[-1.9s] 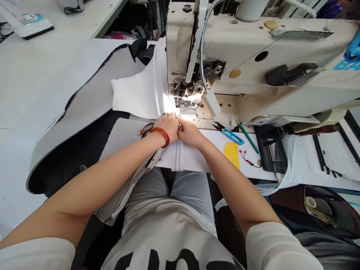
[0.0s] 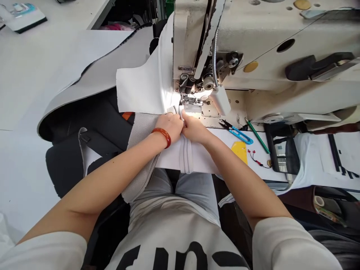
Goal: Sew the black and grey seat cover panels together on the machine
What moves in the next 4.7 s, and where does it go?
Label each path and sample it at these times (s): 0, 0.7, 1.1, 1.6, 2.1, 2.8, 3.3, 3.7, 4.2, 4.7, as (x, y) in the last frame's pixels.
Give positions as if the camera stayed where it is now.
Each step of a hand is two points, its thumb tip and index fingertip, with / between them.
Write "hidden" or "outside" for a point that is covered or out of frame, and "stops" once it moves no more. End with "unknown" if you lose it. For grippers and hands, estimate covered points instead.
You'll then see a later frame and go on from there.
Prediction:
black and grey seat cover with orange stripe: (107, 120) (113, 109) (113, 109) (110, 111) (114, 109) (115, 100) (113, 106) (113, 103) (113, 98) (111, 102)
long white fabric strip: (186, 150) (186, 153) (186, 152) (186, 151) (186, 155) (184, 153) (185, 152) (183, 153) (180, 140) (183, 155)
left hand: (176, 128)/(177, 127) (180, 114)/(179, 115) (175, 121)/(180, 112) (179, 130)/(178, 127) (178, 124)/(180, 119) (180, 112)/(179, 112) (177, 127)/(178, 126) (178, 117)/(180, 115) (175, 121)/(178, 120) (178, 130)/(180, 126)
right hand: (182, 130)/(179, 113) (184, 126)/(185, 111) (183, 123)/(191, 111) (184, 127)/(186, 112) (184, 128)/(179, 119) (184, 125)/(185, 117) (183, 130)/(179, 119) (183, 124)/(178, 112) (181, 153)/(184, 131) (182, 131)/(178, 116)

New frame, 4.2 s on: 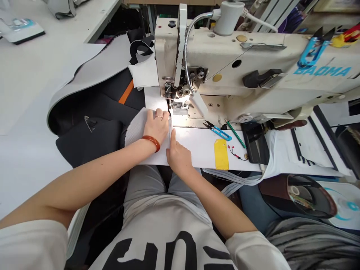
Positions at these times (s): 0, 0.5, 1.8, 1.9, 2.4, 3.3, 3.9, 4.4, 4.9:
black and grey seat cover with orange stripe: (110, 101) (107, 105) (108, 100) (110, 102) (110, 100) (116, 92) (120, 88) (111, 95) (113, 98)
long white fabric strip: (170, 139) (171, 152) (170, 154) (168, 155) (169, 153) (167, 140) (169, 137) (228, 157) (228, 157)
blue thread snips: (218, 131) (218, 131) (218, 131) (218, 131) (218, 131) (203, 126) (167, 114) (218, 117) (218, 117)
left hand: (164, 121)/(168, 120) (168, 129)/(170, 126) (163, 131)/(166, 128) (161, 131)/(165, 127) (164, 132)/(165, 129) (163, 118)/(168, 119) (165, 122)/(168, 126) (157, 125)/(162, 127) (161, 123)/(167, 124)
right hand: (171, 149)/(173, 130) (172, 130)/(169, 118) (173, 140)/(178, 132) (169, 131)/(178, 119) (171, 133)/(169, 123) (208, 128)/(202, 126) (172, 124)/(165, 116) (181, 114)/(178, 114) (173, 114)/(170, 114)

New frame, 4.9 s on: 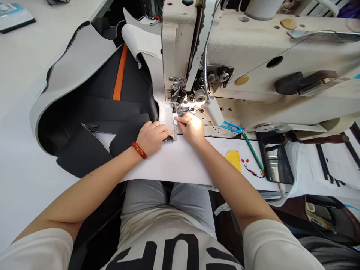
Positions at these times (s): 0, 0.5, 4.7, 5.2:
black and grey seat cover with orange stripe: (107, 101) (105, 91) hidden hidden
black side panel with grey section: hidden hidden (4, 71) outside
left hand: (163, 132)/(170, 132) (166, 115)/(170, 117) (18, 135)/outside (39, 107)/(35, 100)

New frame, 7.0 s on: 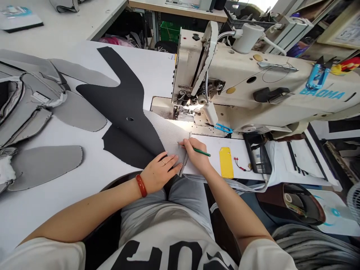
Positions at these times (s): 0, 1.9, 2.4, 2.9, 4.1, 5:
green pen: (198, 151) (235, 145) stops
black side panel with grey section: (132, 124) (96, 211) (87, 224) (119, 197) (131, 182) (126, 186)
grey seat cover with black quilted centre: (20, 109) (20, 109) (32, 102) (44, 95) (114, 75) (108, 75)
left hand: (173, 170)/(181, 166) (96, 143)/(90, 147) unknown
right hand: (184, 139)/(179, 147) (179, 149)/(167, 143) (150, 168)/(137, 165) (154, 171)/(143, 161) (160, 141)/(153, 135) (164, 135)/(160, 132)

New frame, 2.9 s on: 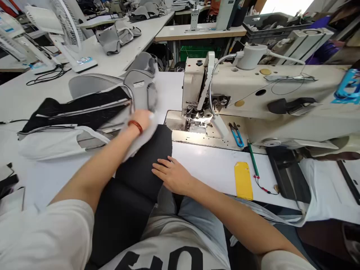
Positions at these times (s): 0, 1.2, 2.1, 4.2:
black side panel with grey section: (129, 199) (143, 184) (138, 187) (156, 186)
grey seat cover with black quilted centre: (90, 113) (142, 97) (134, 98) (149, 101)
left hand: (154, 120)/(154, 123) (165, 133)/(173, 133) (168, 137)/(171, 136) (186, 126)/(186, 126)
right hand: (162, 179)/(153, 168) (171, 150)/(165, 144) (174, 145)/(171, 142) (187, 145)/(181, 144)

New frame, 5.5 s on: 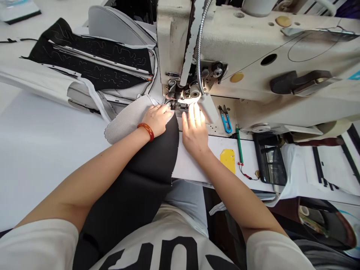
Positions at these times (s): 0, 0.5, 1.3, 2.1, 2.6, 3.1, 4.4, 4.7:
black side panel with grey section: (138, 184) (135, 186) (112, 202) (114, 194) (113, 190) (129, 181) (134, 166) (133, 165)
grey seat cover with black quilted centre: (96, 64) (99, 62) (103, 62) (105, 63) (109, 60) (107, 62) (108, 47) (103, 44)
left hand: (167, 117)/(172, 118) (168, 118)/(173, 118) (157, 126)/(167, 121) (165, 120)/(170, 118) (163, 122)/(170, 120) (165, 119)/(170, 122) (175, 110)/(171, 115) (174, 111)/(172, 115)
right hand: (187, 123)/(181, 113) (169, 142)/(164, 135) (139, 175)/(131, 165) (142, 155)/(135, 148) (146, 159)/(139, 150) (157, 153)/(150, 147) (164, 129)/(159, 125) (165, 130)/(159, 126)

